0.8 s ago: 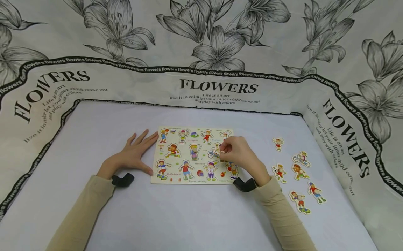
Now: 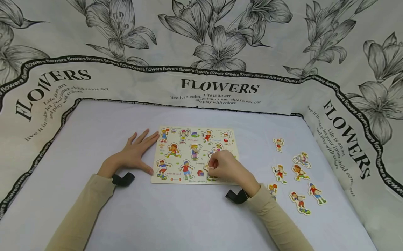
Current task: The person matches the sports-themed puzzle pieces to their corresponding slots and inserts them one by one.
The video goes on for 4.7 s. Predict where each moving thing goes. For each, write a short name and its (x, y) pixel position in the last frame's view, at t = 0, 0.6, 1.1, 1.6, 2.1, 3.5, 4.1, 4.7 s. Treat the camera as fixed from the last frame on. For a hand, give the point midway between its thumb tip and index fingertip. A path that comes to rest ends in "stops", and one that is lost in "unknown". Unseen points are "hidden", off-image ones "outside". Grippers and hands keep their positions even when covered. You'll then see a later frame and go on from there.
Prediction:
right hand: (219, 169) (218, 171) (218, 170) (218, 171) (218, 171) (240, 145) (260, 131) (280, 133)

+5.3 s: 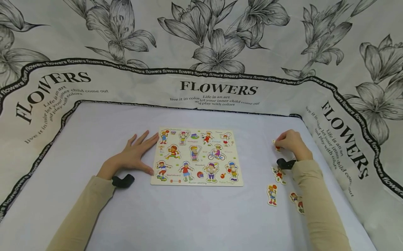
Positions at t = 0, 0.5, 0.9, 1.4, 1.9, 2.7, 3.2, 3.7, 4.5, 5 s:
small puzzle piece of child in red shorts: (278, 146) (278, 145) (277, 145) (275, 143) (269, 141) (257, 136) (246, 133) (236, 132) (225, 138) (225, 139)
right hand: (282, 144) (282, 145) (282, 145) (280, 143) (275, 140) (262, 135) (252, 132) (242, 131) (231, 138) (231, 140)

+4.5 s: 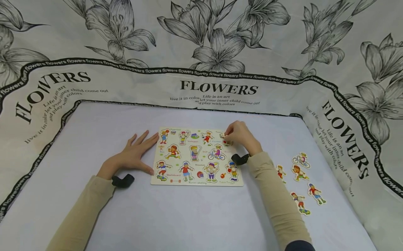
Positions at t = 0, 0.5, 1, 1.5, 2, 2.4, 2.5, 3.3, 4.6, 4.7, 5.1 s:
soccer player puzzle piece: (281, 174) (281, 174) (281, 174) (281, 174) (281, 174) (281, 174) (281, 174) (281, 174) (275, 170) (272, 169) (263, 162)
right hand: (232, 138) (231, 140) (231, 140) (231, 139) (241, 135) (260, 136) (264, 137) (286, 164) (281, 168) (279, 167) (269, 160)

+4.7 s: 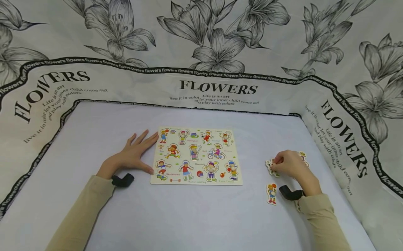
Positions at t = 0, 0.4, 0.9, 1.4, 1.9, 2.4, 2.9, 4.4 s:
soccer player puzzle piece: (272, 168) (263, 162) (252, 153) (238, 145) (225, 140) (213, 137) (207, 137) (207, 139)
right hand: (278, 166) (269, 159) (258, 151) (243, 142) (231, 137) (219, 133) (213, 133) (212, 137)

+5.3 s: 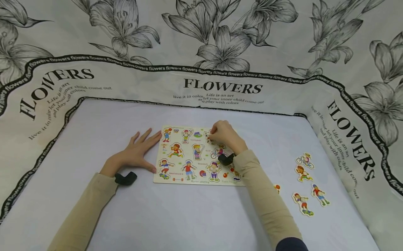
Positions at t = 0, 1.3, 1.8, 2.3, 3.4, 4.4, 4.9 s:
basketball player puzzle piece: (277, 190) (277, 190) (277, 190) (277, 190) (276, 194) (255, 174) (240, 161)
right hand: (217, 136) (258, 147) (274, 164) (280, 190) (281, 195) (260, 173) (246, 162)

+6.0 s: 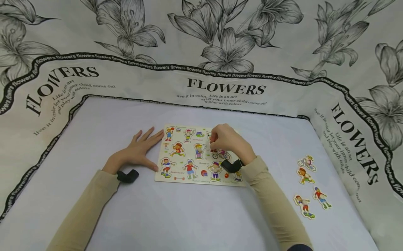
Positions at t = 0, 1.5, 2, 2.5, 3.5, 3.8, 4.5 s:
basketball player puzzle piece: (211, 142) (169, 133) stops
right hand: (219, 145) (175, 131) (173, 133) (174, 133) (174, 133) (178, 132) (210, 130)

